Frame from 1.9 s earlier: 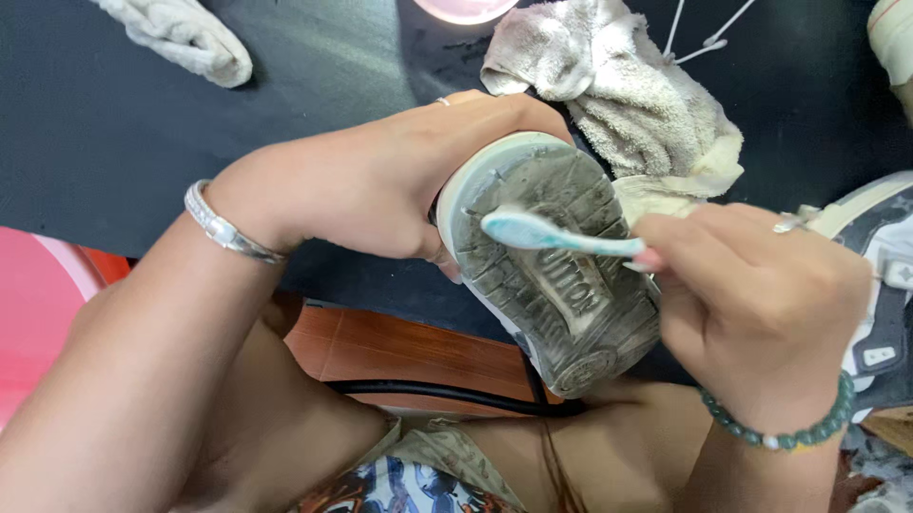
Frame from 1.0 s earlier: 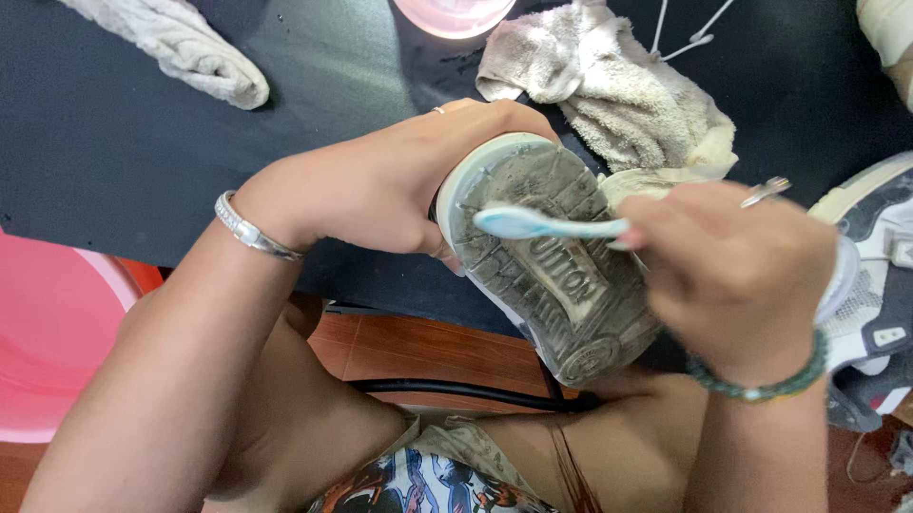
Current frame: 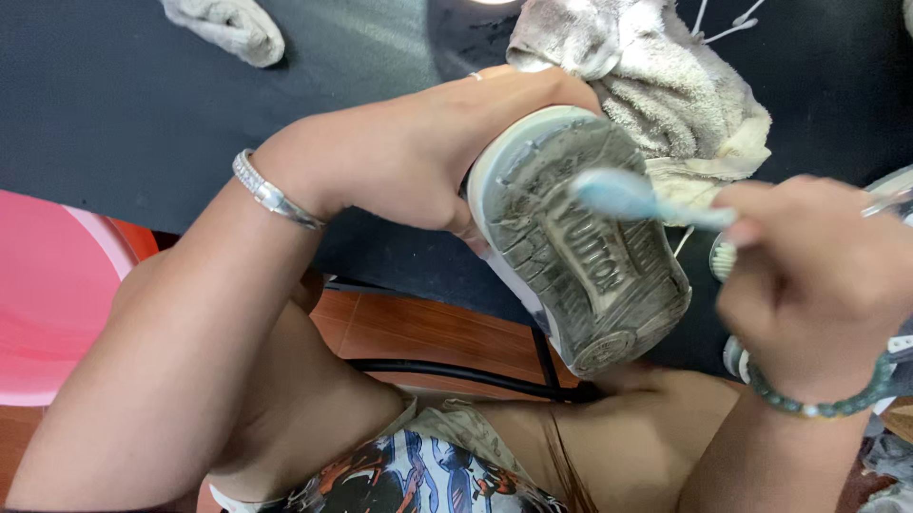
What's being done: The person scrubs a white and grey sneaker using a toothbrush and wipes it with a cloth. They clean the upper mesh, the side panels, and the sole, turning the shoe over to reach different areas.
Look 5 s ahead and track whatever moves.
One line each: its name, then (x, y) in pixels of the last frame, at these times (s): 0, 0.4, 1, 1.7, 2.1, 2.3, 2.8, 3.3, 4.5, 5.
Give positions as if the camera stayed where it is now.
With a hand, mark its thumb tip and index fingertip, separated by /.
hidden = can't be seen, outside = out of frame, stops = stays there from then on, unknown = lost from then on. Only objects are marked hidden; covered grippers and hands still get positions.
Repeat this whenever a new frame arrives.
white and grey sneaker: (576, 239) (576, 245) (563, 240) (554, 252) (553, 249) (553, 261) (562, 252) (569, 239) (570, 227) (571, 227)
white and teal toothbrush: (690, 215) (657, 256) (642, 271) (674, 182) (615, 300) (661, 235) (664, 224) (693, 215) (694, 290) (774, 259)
left hand: (494, 264)/(607, 127) (492, 265)/(607, 129) (488, 260)/(600, 125) (482, 264)/(586, 147) (489, 265)/(578, 143) (490, 265)/(588, 153) (486, 267)/(599, 142) (503, 259)/(608, 127) (509, 262)/(604, 124) (504, 260)/(615, 119)
right hand: (718, 211)/(708, 216) (699, 216)/(703, 225) (685, 218)/(695, 221) (674, 207)/(661, 211) (641, 263)/(656, 254) (668, 247)/(672, 235) (702, 224)/(700, 234) (708, 251)/(705, 251) (710, 280)/(694, 285) (658, 271)/(644, 225)

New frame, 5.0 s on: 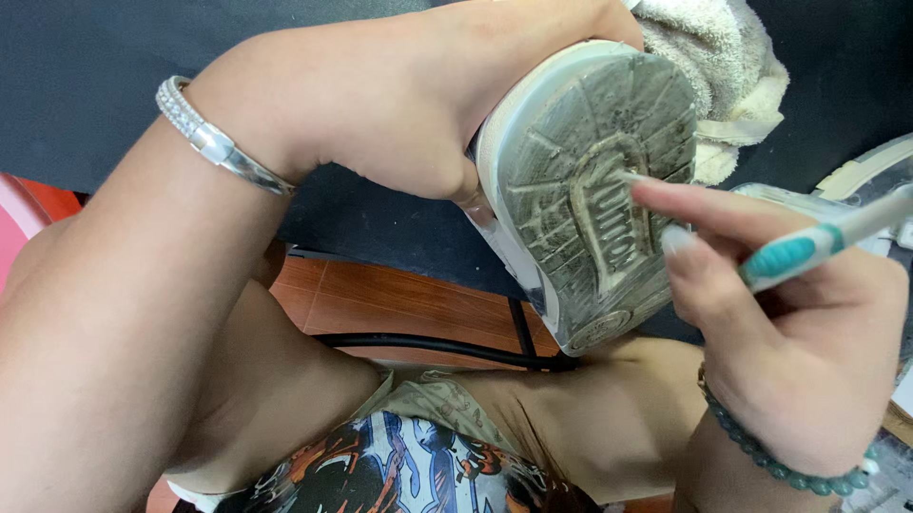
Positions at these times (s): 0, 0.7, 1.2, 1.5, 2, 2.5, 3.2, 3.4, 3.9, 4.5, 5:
white and grey sneaker: (588, 195) (579, 196) (582, 193) (577, 190) (576, 185) (591, 195) (592, 200) (584, 205) (592, 221) stops
white and teal toothbrush: (827, 239) (817, 182) (865, 229) (827, 194) (803, 199) (816, 227) (831, 254) (890, 275) (779, 112) (748, 20) (748, 20)
left hand: (505, 231)/(658, 60) (497, 229)/(641, 56) (496, 227)/(649, 54) (503, 219)/(647, 53) (514, 198)/(634, 59) (505, 225)/(642, 57) (498, 223)/(661, 51) (501, 226)/(642, 57) (499, 243)/(624, 84) (493, 236)/(639, 80) (500, 234)/(655, 67)
right hand: (685, 249)/(670, 194) (659, 171)/(645, 155) (726, 178)/(706, 170) (673, 155)/(659, 140) (654, 150)/(638, 145) (656, 169)/(638, 160) (661, 174)/(641, 161) (731, 177)/(709, 173) (748, 163)/(818, 92) (634, 199)/(653, 66) (618, 184)/(638, 85)

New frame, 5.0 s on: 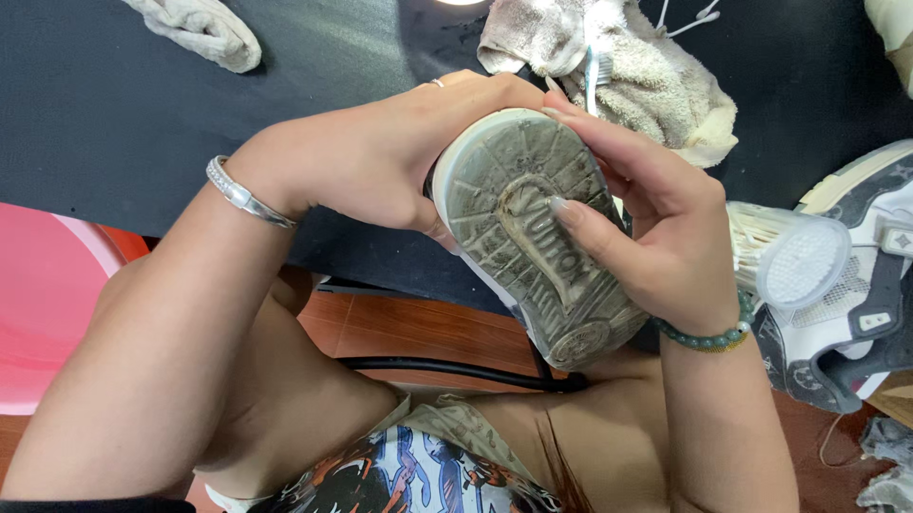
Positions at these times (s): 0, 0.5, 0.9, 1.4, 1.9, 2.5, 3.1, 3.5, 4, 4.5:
left hand: (469, 260)/(571, 117) (473, 258)/(577, 115) (477, 255)/(581, 110) (480, 250)/(590, 102) (476, 254)/(589, 107) (474, 247)/(571, 111) (468, 245)/(566, 121) (470, 249)/(566, 124) (469, 248)/(568, 121) (473, 249)/(578, 112)
right hand: (560, 211)/(565, 130) (560, 205)/(570, 129) (568, 196)/(574, 127) (581, 186)/(579, 113) (566, 184)/(565, 113) (568, 214)/(588, 102) (560, 221)/(551, 198) (599, 259)/(573, 209) (610, 230)/(644, 161) (575, 202)/(590, 106)

